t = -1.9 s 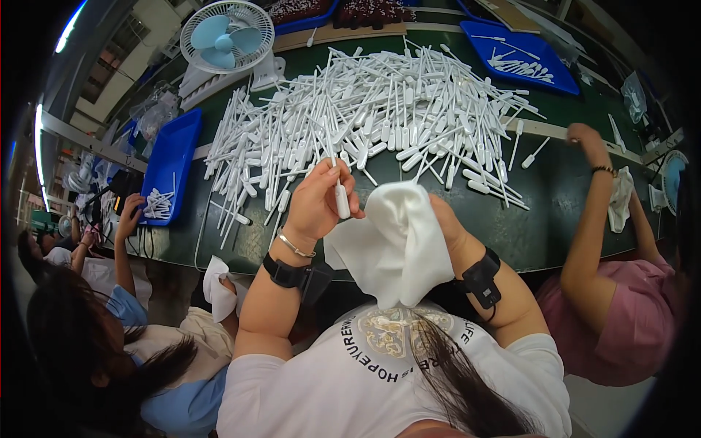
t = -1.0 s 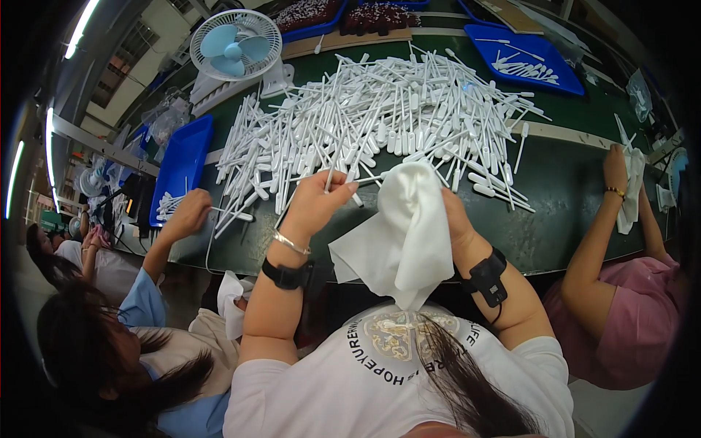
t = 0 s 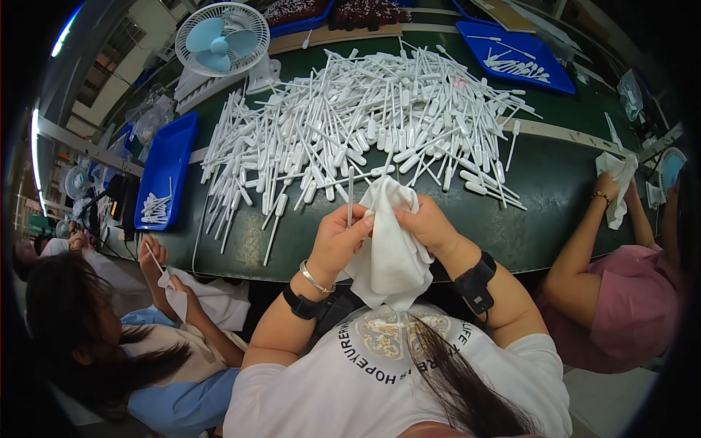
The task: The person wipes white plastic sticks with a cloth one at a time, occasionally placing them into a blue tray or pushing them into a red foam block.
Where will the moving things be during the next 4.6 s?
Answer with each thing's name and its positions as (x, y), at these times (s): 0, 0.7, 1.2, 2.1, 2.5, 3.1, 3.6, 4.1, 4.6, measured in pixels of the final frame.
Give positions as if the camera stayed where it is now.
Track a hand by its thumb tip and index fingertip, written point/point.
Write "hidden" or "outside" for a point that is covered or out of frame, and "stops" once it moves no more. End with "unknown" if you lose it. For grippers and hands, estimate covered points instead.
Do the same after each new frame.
white cloth: (390, 243) (388, 244) (388, 244) (404, 218) (415, 224) (404, 218) (429, 200) (403, 220) (396, 243)
white plastic stick: (350, 208) (341, 209) (337, 211) (425, 214) (380, 200) (369, 209) (368, 232) (367, 213) (352, 195)
white plastic stick: (381, 181) (371, 179) (365, 177) (447, 208) (399, 191) hidden hidden hidden hidden
left hand: (369, 219)/(372, 219) (364, 216)/(368, 216) (360, 215)/(360, 215) (433, 229)/(438, 229) (396, 215)/(397, 215) (389, 218)/(396, 221) (380, 239)/(387, 239) (384, 230)/(375, 217) (362, 194)/(364, 189)
right hand: (390, 212)/(383, 206) (389, 211)/(379, 208) (389, 211)/(379, 208) (413, 204)/(398, 203) (426, 209)/(412, 200) (404, 208)/(393, 183) (442, 190)/(423, 167) (385, 235)/(379, 218) (387, 218)/(378, 213)

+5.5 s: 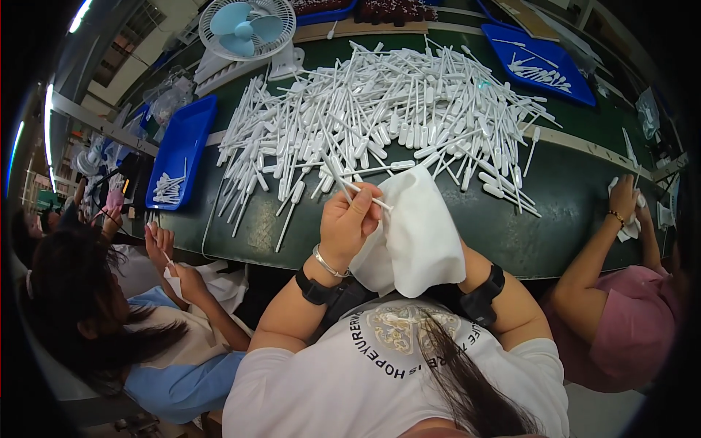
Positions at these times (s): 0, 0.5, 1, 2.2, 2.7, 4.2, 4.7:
white cloth: (414, 232) (414, 235) (415, 231) (417, 234) (417, 243) (409, 225) (432, 229)
white plastic stick: (344, 188) (380, 198) (317, 180) (359, 197) (368, 213) hidden (518, 49)
white plastic stick: (364, 194) (376, 188) (349, 188) (377, 193) (386, 194) hidden hidden
left hand: (363, 191)/(375, 194) (387, 197)/(388, 199) (331, 173)/(343, 183) (381, 200)/(389, 198) (393, 217)/(400, 216) (387, 121)/(393, 127) (514, 71)/(511, 70)
right hand: (396, 228)/(388, 217) (390, 236)/(382, 219) (396, 226)/(390, 207) (397, 236)/(392, 223) (396, 243)/(391, 229) (416, 213)/(395, 185) (413, 218)/(398, 212)

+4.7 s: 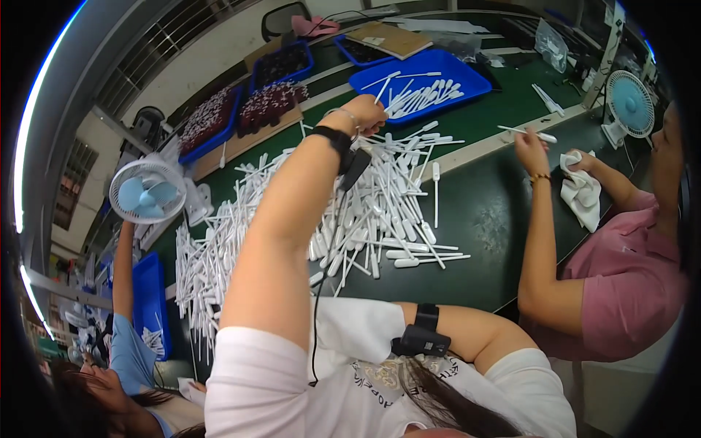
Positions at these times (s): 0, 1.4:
white cloth: (353, 331) (340, 349)
left hand: (387, 118)/(384, 118) (304, 274)/(297, 267)

